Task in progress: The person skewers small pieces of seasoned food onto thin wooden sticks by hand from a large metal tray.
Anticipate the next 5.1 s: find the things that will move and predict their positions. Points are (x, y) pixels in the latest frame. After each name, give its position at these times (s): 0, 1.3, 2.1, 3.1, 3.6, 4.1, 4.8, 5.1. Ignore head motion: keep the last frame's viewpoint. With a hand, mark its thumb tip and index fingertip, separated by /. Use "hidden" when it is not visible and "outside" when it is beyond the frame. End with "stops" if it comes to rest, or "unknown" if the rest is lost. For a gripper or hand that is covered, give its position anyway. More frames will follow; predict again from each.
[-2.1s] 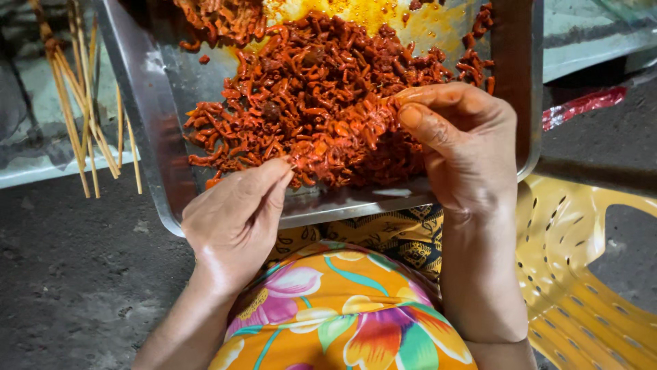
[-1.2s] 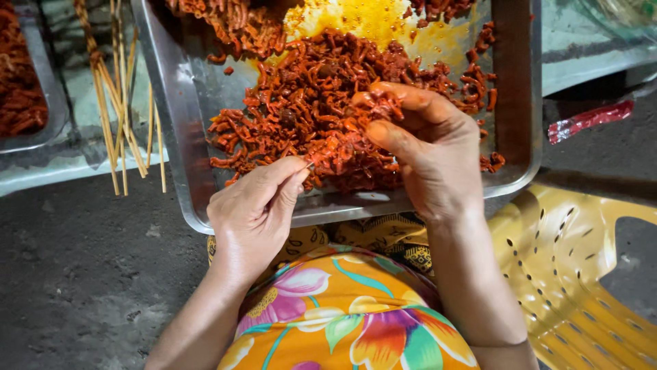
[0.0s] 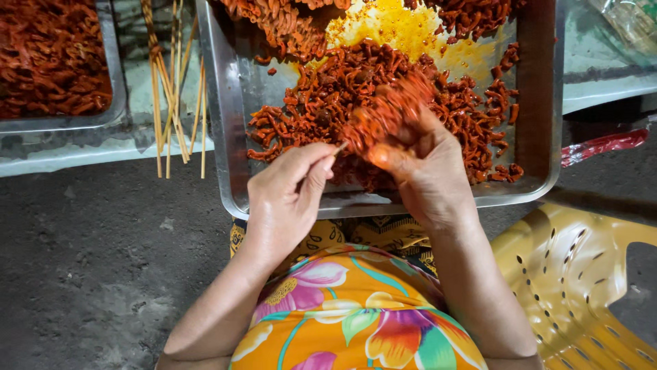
wooden skewer full of red seasoned food: (386, 111) (391, 108) (379, 98) outside hidden hidden hidden hidden
left hand: (329, 158)/(329, 146) (331, 158)/(330, 148) (330, 161)/(332, 150) outside outside outside (337, 197)/(340, 189) (332, 195)/(336, 183)
right hand: (376, 154)/(389, 100) (393, 152)/(375, 155) (435, 178)/(435, 159) (448, 174)/(446, 160) (444, 164)/(443, 153) (440, 160)/(439, 148) (423, 173)/(426, 159) (421, 175)/(425, 161)

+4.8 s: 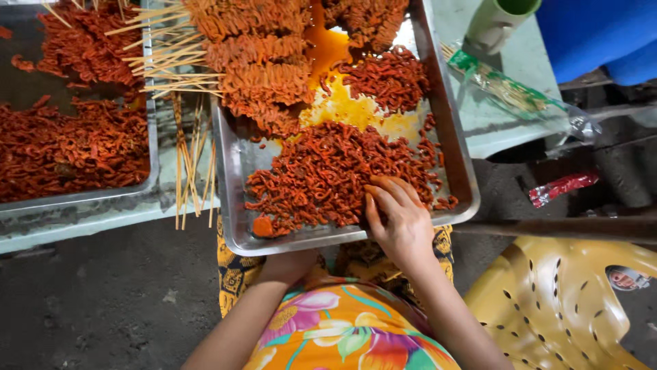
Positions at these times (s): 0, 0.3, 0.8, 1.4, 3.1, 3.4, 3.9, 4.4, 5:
thin wooden skewer stick: hidden hidden hidden hidden hidden hidden hidden (405, 21) (279, 114)
left hand: (320, 238)/(323, 232) (314, 235)/(318, 226) (309, 233)/(314, 224) (194, 215)/(195, 211) unknown
right hand: (370, 198)/(370, 187) (370, 199)/(371, 188) (369, 201)/(369, 192) (374, 191)/(372, 188) (347, 218)/(350, 204) (348, 216)/(350, 202) (351, 209)/(357, 194) (354, 204)/(360, 190) (365, 190)/(368, 180)

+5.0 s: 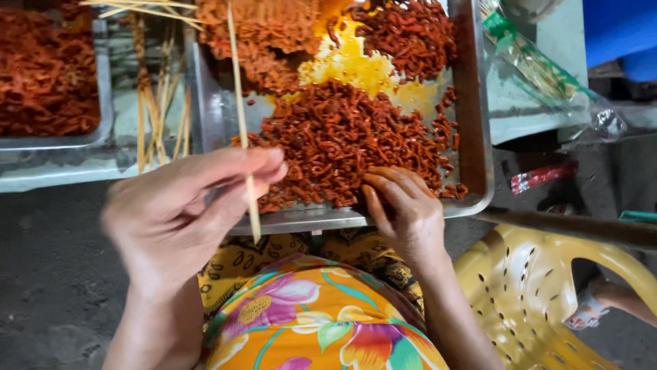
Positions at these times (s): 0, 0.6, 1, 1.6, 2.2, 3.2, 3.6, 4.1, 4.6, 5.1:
thin wooden skewer stick: (242, 123) (298, 280) (291, 225) (288, 199) (279, 198) hidden hidden (326, 173) (343, 176) (339, 177)
small red seasoned food piece: hidden hidden hidden hidden hidden hidden hidden (391, 138) (368, 157) (369, 160)
left hand: (249, 177)/(246, 152) (301, 265)/(311, 267) (290, 219)/(304, 219) (286, 197)/(300, 193) (277, 193)/(292, 188) (396, 344)/(406, 363) (403, 360)/outside (313, 194)/(323, 181) (328, 196)/(329, 180) (325, 197)/(326, 182)
right hand: (369, 188)/(371, 176) (397, 119)/(397, 94) (385, 78)/(357, 44) (423, 110)/(409, 90) (403, 63)/(404, 41) (423, 161)/(417, 140) (384, 105)/(389, 91) (411, 135)/(402, 120) (391, 164)/(389, 149) (389, 168)/(389, 155)

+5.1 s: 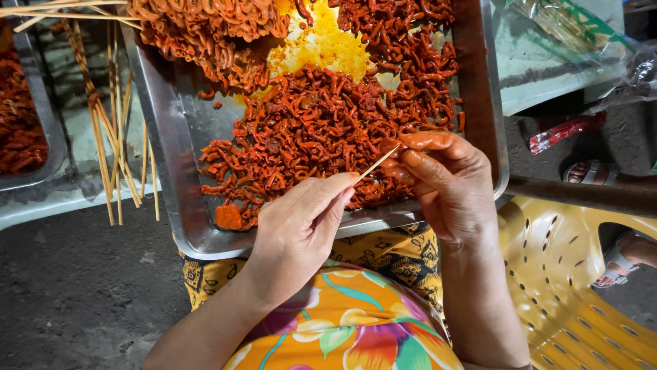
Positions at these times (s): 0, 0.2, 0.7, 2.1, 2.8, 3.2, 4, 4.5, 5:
thin wooden skewer stick: (368, 172) (364, 173) (374, 160) (389, 150) (388, 155) (397, 158) (370, 132) (384, 143) (384, 147)
small red seasoned food piece: (393, 147) (391, 145) (396, 143) (381, 156) (380, 163) hidden hidden hidden hidden
small red seasoned food piece: hidden hidden hidden (444, 117) (434, 132) (374, 167) hidden hidden hidden
left hand: (350, 195)/(353, 178) (346, 197)/(352, 178) (342, 191)/(341, 179) (346, 186)/(350, 170) (337, 191)/(347, 170) (341, 198)/(356, 172) (326, 170)/(326, 157) (335, 178)/(338, 165) (337, 182)/(340, 166)
right hand: (416, 157)/(417, 141) (409, 164)/(412, 146) (405, 166)/(404, 145) (461, 126)/(446, 120) (446, 141)/(443, 129) (391, 173)/(384, 157) (449, 85)/(448, 75) (458, 122)/(452, 101) (450, 127)/(449, 113)

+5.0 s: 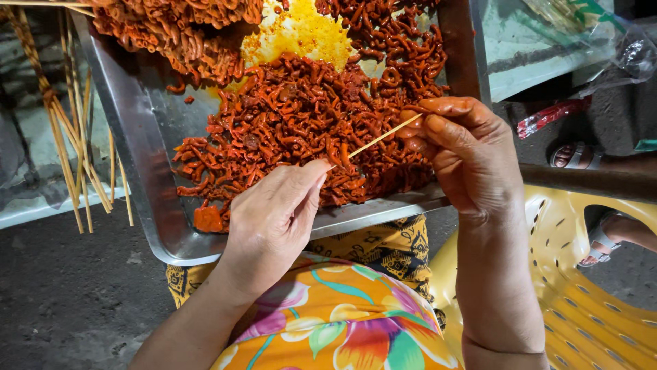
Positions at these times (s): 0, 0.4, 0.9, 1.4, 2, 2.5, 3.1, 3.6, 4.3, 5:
thin wooden skewer stick: (370, 144) (367, 143) (383, 149) (383, 150) (381, 151) (381, 151) (382, 145) (377, 144) (374, 142) (386, 147)
small red seasoned food piece: (416, 115) (404, 108) (412, 128) (423, 131) (420, 132) hidden hidden hidden hidden hidden
small red seasoned food piece: hidden hidden hidden (432, 135) (429, 126) (423, 127) (421, 113) (418, 112) (411, 111) (394, 138)
right hand: (438, 120)/(437, 105) (415, 130)/(422, 110) (414, 136)/(408, 93) (457, 125)/(444, 110) (445, 132)/(451, 117) (440, 134)/(441, 120) (445, 113)/(447, 100) (441, 122)/(447, 107) (428, 127)/(437, 108) (411, 138)/(418, 130)

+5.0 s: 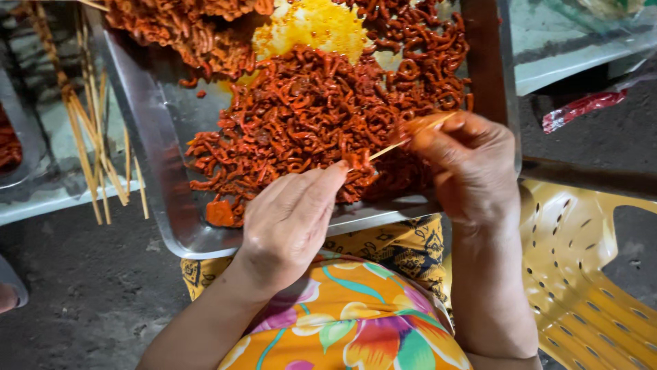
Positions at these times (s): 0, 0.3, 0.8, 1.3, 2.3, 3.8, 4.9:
thin wooden skewer stick: (395, 145) (395, 139) (389, 138) (395, 142) (334, 103) (357, 125) (325, 101)
small red seasoned food piece: (404, 135) (359, 155) hidden hidden hidden hidden hidden
small red seasoned food piece: hidden hidden hidden hidden (398, 37) (404, 86) hidden
left hand: (331, 189)/(339, 166) (338, 184)/(335, 168) (338, 177)/(330, 172) (337, 180)/(337, 166) (287, 160)/(280, 149) (312, 169)/(313, 149) (280, 160)/(271, 149)
right hand: (422, 136)/(430, 127) (383, 159)/(384, 136) (355, 171)/(356, 126) (361, 170)/(366, 126) (393, 38)/(393, 26) (424, 98)/(424, 74) (437, 71)/(433, 58)

